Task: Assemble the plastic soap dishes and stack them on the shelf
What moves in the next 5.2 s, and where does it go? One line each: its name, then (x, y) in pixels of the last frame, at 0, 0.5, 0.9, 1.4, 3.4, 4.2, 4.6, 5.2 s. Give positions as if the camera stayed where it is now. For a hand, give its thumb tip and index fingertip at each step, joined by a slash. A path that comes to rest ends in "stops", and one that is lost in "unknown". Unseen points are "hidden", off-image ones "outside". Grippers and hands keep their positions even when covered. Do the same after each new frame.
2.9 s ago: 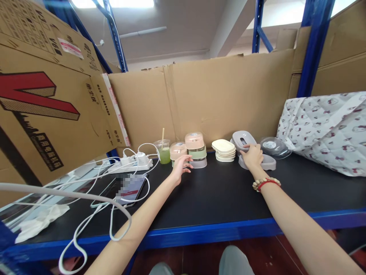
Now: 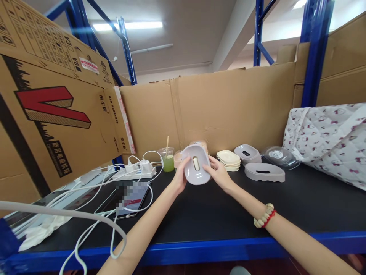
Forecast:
gray slotted soap dish base: (196, 165) (195, 161) (199, 158) (204, 156) (200, 169) (203, 166) (202, 167) (205, 176)
clear soap dish lid with sticker: (281, 156) (281, 156) (281, 156) (281, 156) (276, 156) (199, 158) (200, 163) (205, 173)
left hand: (191, 156)/(194, 156) (190, 155)/(193, 154) (197, 158)/(200, 158) (186, 156)/(195, 155) (194, 164)/(195, 162) (206, 162)/(202, 160) stops
right hand: (200, 165)/(197, 158) (200, 164)/(200, 158) (202, 163)/(206, 151) (196, 172)/(198, 157) (279, 153)/(284, 154) (209, 162)/(211, 158) (207, 168)/(212, 160) (205, 168)/(206, 166)

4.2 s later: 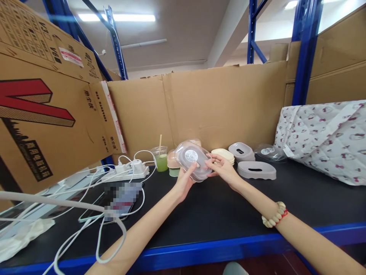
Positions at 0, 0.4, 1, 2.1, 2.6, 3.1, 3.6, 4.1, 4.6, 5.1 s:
gray slotted soap dish base: (196, 165) (195, 166) (199, 175) (198, 174) (206, 168) (205, 152) (180, 141) (174, 150) stops
clear soap dish lid with sticker: (192, 157) (192, 163) (198, 172) (197, 173) (205, 165) (205, 150) (179, 139) (173, 146) (173, 148) (175, 146)
left hand: (199, 161)/(195, 159) (199, 162)/(194, 159) (197, 162)/(193, 159) (190, 155)/(189, 158) (201, 164)/(196, 159) (205, 169)/(201, 163) (183, 149)/(182, 152) (166, 150)/(173, 155) (165, 150)/(170, 155) (173, 153)/(166, 151)
right hand: (203, 161)/(205, 157) (201, 167)/(206, 159) (199, 167)/(200, 165) (201, 187)/(197, 169) (212, 158)/(204, 159) (210, 157)/(206, 151) (208, 157)/(209, 149) (210, 158)/(208, 152) (210, 159)/(207, 153) (207, 161)/(207, 154)

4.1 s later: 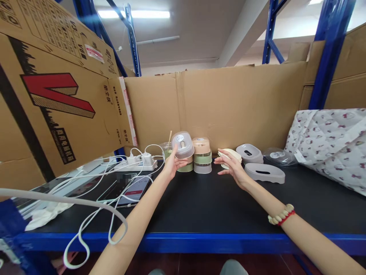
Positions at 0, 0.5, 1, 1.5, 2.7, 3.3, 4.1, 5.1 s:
gray slotted soap dish base: (249, 153) (249, 153) (249, 153) (249, 153) (250, 153) (249, 152) (252, 152) (198, 162)
left hand: (175, 146)/(181, 151) (175, 146)/(179, 150) (182, 149)/(175, 147) (188, 154)/(188, 154) (191, 162)/(195, 163) (191, 162)/(196, 163) (192, 163)/(196, 164) (199, 159)/(196, 156)
right hand: (218, 156)/(216, 151) (218, 157)/(215, 152) (215, 159)/(215, 153) (238, 156)/(236, 152) (244, 167)/(246, 159) (243, 168)/(243, 165) (239, 169)/(245, 159) (201, 177)/(197, 165)

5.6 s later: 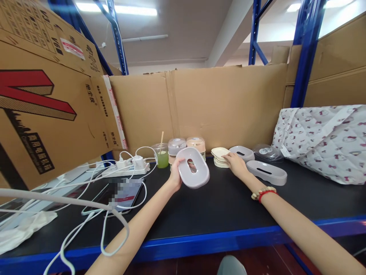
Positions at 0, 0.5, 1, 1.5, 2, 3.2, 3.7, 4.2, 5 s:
gray slotted soap dish base: (193, 167) (192, 163) (196, 167) (199, 173) (202, 177) (206, 181) (207, 182) (208, 182) (202, 171)
cream soap dish tray: (221, 153) (200, 150) (196, 166) (199, 172) (202, 176) (206, 179) (207, 180) (208, 180) (201, 168)
clear soap dish lid with sticker: (267, 151) (267, 151) (267, 151) (267, 151) (267, 151) hidden (267, 151) (263, 151) (207, 159)
left hand: (184, 158)/(189, 160) (182, 153)/(188, 154) (192, 155)/(192, 158) (197, 158)/(195, 159) (201, 169)/(205, 173) (204, 171)/(207, 175) (204, 172)/(208, 177) (204, 171)/(208, 176) (205, 167)/(193, 159)
right hand: (225, 161)/(220, 160) (204, 168)/(203, 173) (202, 163)/(201, 153) (198, 165)/(197, 165) (231, 151)/(228, 148) unknown

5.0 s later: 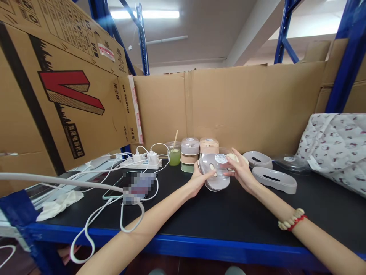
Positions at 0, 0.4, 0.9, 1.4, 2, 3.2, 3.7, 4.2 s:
gray slotted soap dish base: (214, 173) (211, 173) (213, 171) (214, 167) (215, 169) (218, 162) (218, 182) (204, 182)
cream soap dish tray: (213, 170) (210, 172) hidden hidden hidden (215, 162) hidden hidden
clear soap dish lid with sticker: (220, 161) (214, 169) (214, 169) (214, 166) (215, 169) (217, 165) (218, 176) (203, 177)
left hand: (218, 169)/(206, 160) (212, 160)/(209, 159) (214, 164)/(206, 158) (211, 158)/(208, 157) (217, 165)/(210, 156) (220, 173)/(206, 153) (208, 168)/(211, 160) (216, 182)/(216, 180)
right hand: (224, 156)/(227, 149) (218, 169)/(225, 161) (216, 169)/(217, 156) (214, 172)/(212, 166) (215, 178)/(212, 164) (215, 187)/(211, 164) (218, 168)/(218, 181) (229, 166)/(226, 164)

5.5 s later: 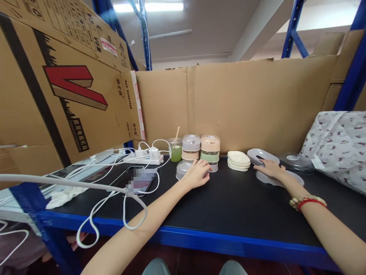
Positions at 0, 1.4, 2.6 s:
gray slotted soap dish base: (262, 157) (211, 164) (204, 154)
cream soap dish tray: (238, 157) (237, 156) (220, 153)
left hand: (206, 174)/(210, 174) (202, 160)/(207, 164) (196, 148)/(201, 148)
right hand: (250, 165)/(256, 160) (240, 167)/(236, 161) (225, 165)/(223, 152)

